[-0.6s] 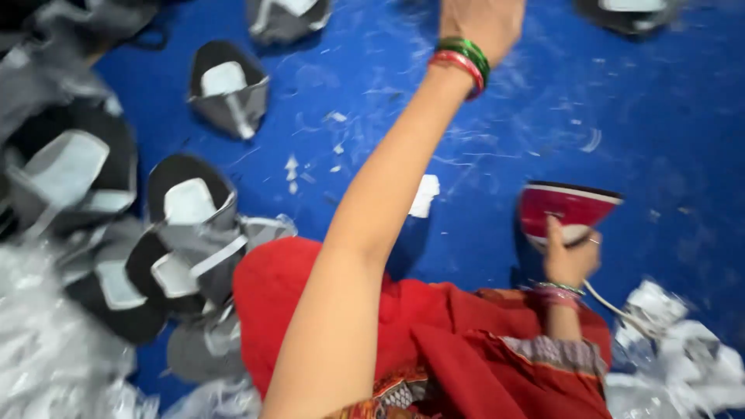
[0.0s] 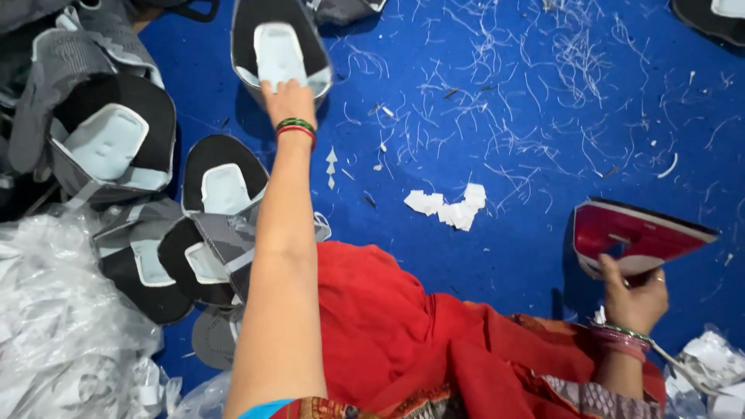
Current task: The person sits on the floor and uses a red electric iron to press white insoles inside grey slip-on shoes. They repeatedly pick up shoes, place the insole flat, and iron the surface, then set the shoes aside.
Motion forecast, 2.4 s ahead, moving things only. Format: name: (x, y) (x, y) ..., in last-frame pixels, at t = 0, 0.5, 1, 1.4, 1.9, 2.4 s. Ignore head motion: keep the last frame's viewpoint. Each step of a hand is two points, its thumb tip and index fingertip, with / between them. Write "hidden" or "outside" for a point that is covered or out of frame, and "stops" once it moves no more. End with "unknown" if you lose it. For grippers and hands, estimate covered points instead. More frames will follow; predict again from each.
red electric iron: (634, 239) (659, 245) stops
grey slip-on shoe upper: (279, 52) (561, 196) (583, 258) (538, 273) (523, 272) (523, 273)
left hand: (300, 98)/(301, 89) (520, 164)/(535, 163) (568, 271)/(574, 255) (531, 245)/(528, 228) (533, 277)/(533, 272) (532, 280)/(532, 276)
right hand: (604, 257)/(633, 258) (537, 258)/(560, 238) (607, 274)/(590, 254) (509, 309)/(521, 294) (635, 317)/(636, 306) (614, 319)/(625, 306)

